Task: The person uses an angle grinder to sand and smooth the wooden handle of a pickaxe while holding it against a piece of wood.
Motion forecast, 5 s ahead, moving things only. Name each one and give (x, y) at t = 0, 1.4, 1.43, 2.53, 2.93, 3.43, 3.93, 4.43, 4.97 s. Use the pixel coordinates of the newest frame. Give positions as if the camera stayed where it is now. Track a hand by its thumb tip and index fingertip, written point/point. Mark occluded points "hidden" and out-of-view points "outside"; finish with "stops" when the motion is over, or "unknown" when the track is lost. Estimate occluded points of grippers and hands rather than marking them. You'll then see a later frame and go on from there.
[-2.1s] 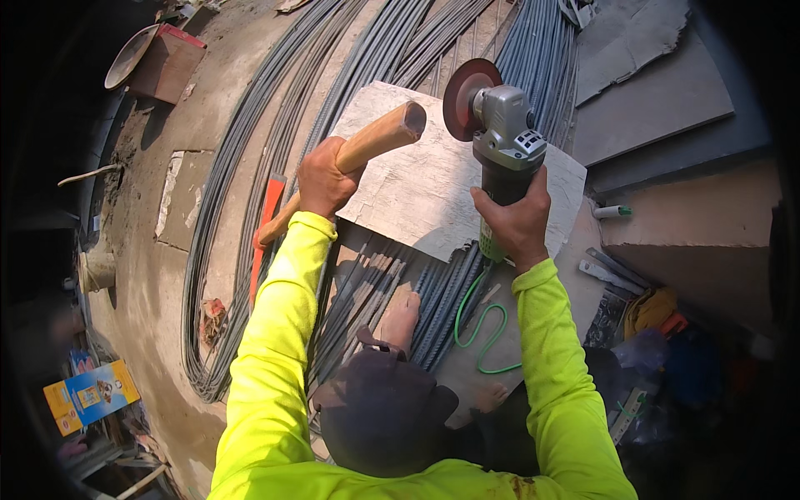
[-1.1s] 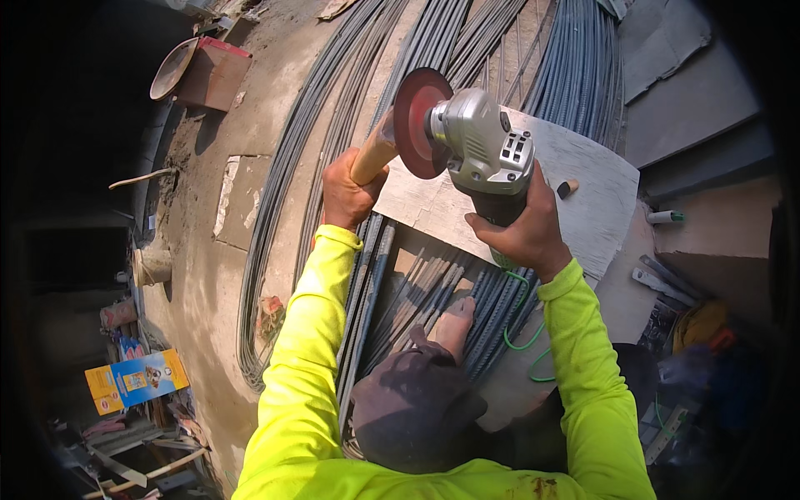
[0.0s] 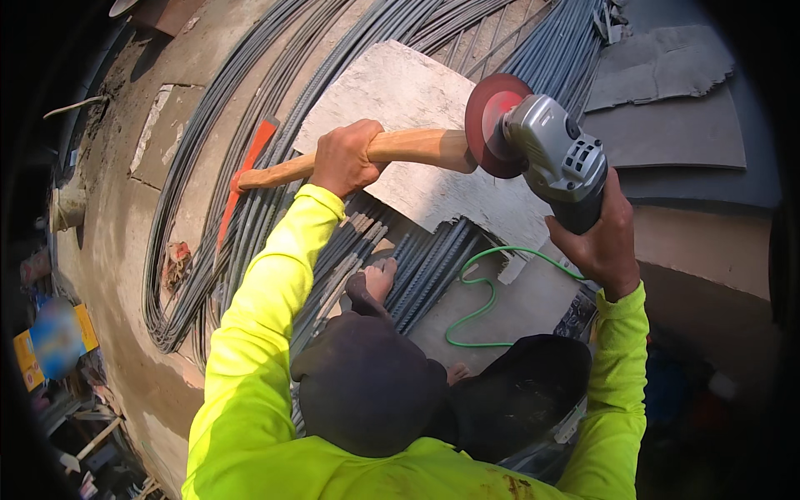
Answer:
pickaxe with red head and wooden handle: (331, 160) (334, 200) stops
green and black angle grinder: (562, 169) (590, 233) (593, 236) (628, 257) (624, 258) (646, 324) (577, 338) stops
small wooden offcut: (512, 167) (512, 167) (512, 167) (512, 167) (512, 167) (512, 167) (505, 160) (500, 153) (516, 156)
left hand: (389, 151)/(376, 141) (312, 199)/(304, 157) (296, 192)/(288, 152) (565, 300)/(552, 289) (559, 335)/(561, 289) (555, 332)/(579, 297) (535, 201)/(542, 179) (487, 180)/(507, 158) (520, 138)/(517, 131)
right hand: (557, 217)/(580, 167) (576, 246)/(574, 224) (581, 242)/(573, 223) (632, 254)/(620, 229) (622, 293)/(620, 245) (620, 311)/(647, 291) (559, 335)/(581, 326) (553, 332)/(568, 325) (551, 339)/(572, 334)

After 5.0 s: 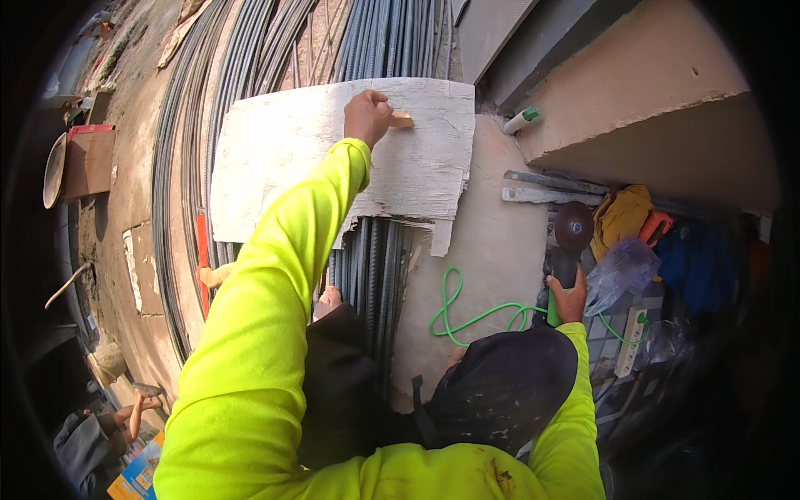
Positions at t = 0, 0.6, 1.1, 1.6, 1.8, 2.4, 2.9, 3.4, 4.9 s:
pickaxe with red head and wooden handle: (219, 274) (203, 276) (155, 329) (116, 398) (109, 424) hidden hidden hidden hidden
small wooden offcut: (400, 120) (447, 70) (447, 70) (447, 70) (447, 70) (447, 70) hidden hidden hidden
left hand: (378, 105)/(375, 99) (215, 280)/(200, 290) (173, 323)/(185, 321) (134, 412)/(144, 412) (121, 449)/(132, 454) unknown
right hand: (551, 279)/(575, 261) (552, 407)/(571, 379) (604, 439)/(613, 405) (707, 422)/(701, 344) (660, 197)/(607, 128) (63, 145)/(78, 166) unknown

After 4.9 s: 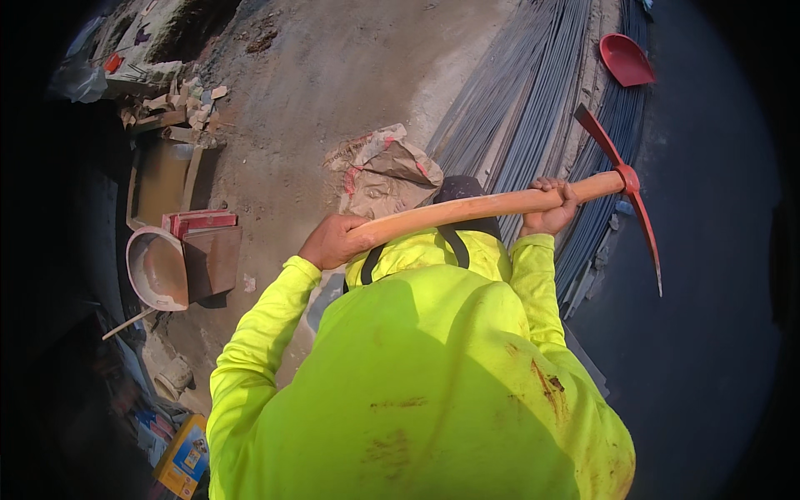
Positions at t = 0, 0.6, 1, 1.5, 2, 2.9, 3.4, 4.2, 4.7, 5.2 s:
pickaxe with red head and wooden handle: (488, 206) (504, 68) (477, 29) outside outside hidden outside outside outside outside
left hand: (372, 237)/(369, 234) (417, 112)/(412, 103) (422, 20)/(435, 37) (342, 19)/(353, 24) (310, 2)/(316, 0) unknown
right hand: (569, 186)/(561, 186) (541, 51)/(538, 53) (515, 17)/(512, 21) outside outside unknown

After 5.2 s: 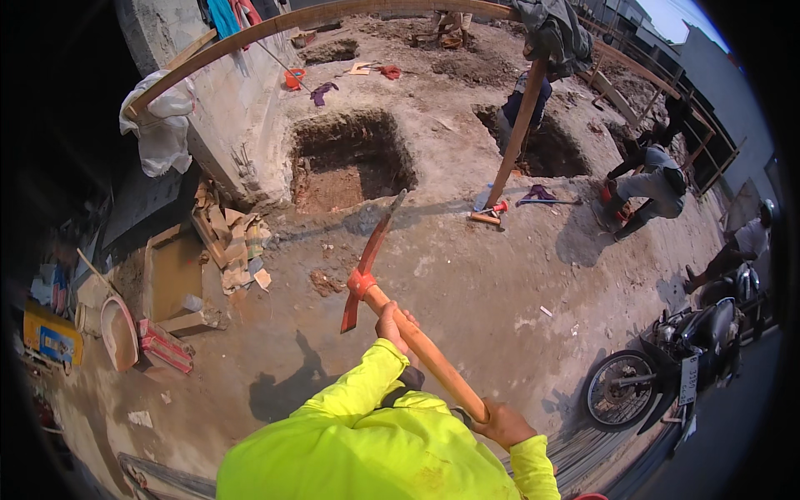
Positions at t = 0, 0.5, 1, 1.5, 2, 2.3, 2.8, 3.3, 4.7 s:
pickaxe with red head and wooden handle: (415, 340) (423, 301) (426, 360) (406, 476) outside outside outside outside outside
left hand: (393, 301)/(395, 307) (315, 288)/(324, 294) (305, 430)/(317, 426) outside outside outside outside outside outside
right hand: (471, 429)/(482, 411) (540, 303)/(548, 285) (505, 281)/(496, 266) (444, 347)/(440, 349) (338, 413)/(340, 412) (249, 437)/(248, 434) (174, 462)/(168, 461) (134, 479)/(130, 486) unknown

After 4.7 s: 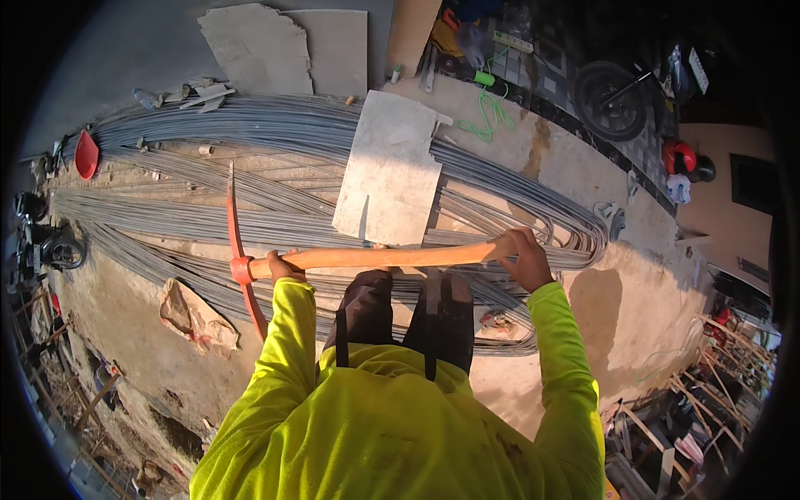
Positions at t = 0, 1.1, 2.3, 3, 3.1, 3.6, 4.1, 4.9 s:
pickaxe with red head and wooden handle: (369, 257) (396, 194) (388, 185) (396, 179) (396, 179) (396, 179) (382, 185) (384, 185)
green and black angle grinder: (470, 72) (470, 72) (464, 74) (469, 97) (467, 96) (459, 103) (456, 118) (428, 132)
left hand: (271, 249)/(281, 253) (332, 229)/(332, 236) (381, 175)/(369, 198) (494, 115)/(479, 108) (492, 116)/(477, 109) (476, 123)/(464, 121) (384, 169)/(373, 193) (388, 167)/(373, 188)
right hand: (502, 262)/(509, 234) (470, 156)/(461, 144) (462, 75)/(464, 56) (471, 90)/(452, 94) (470, 91)/(451, 93) (458, 103)/(446, 99) (462, 120)/(448, 110) (434, 123)/(414, 121)

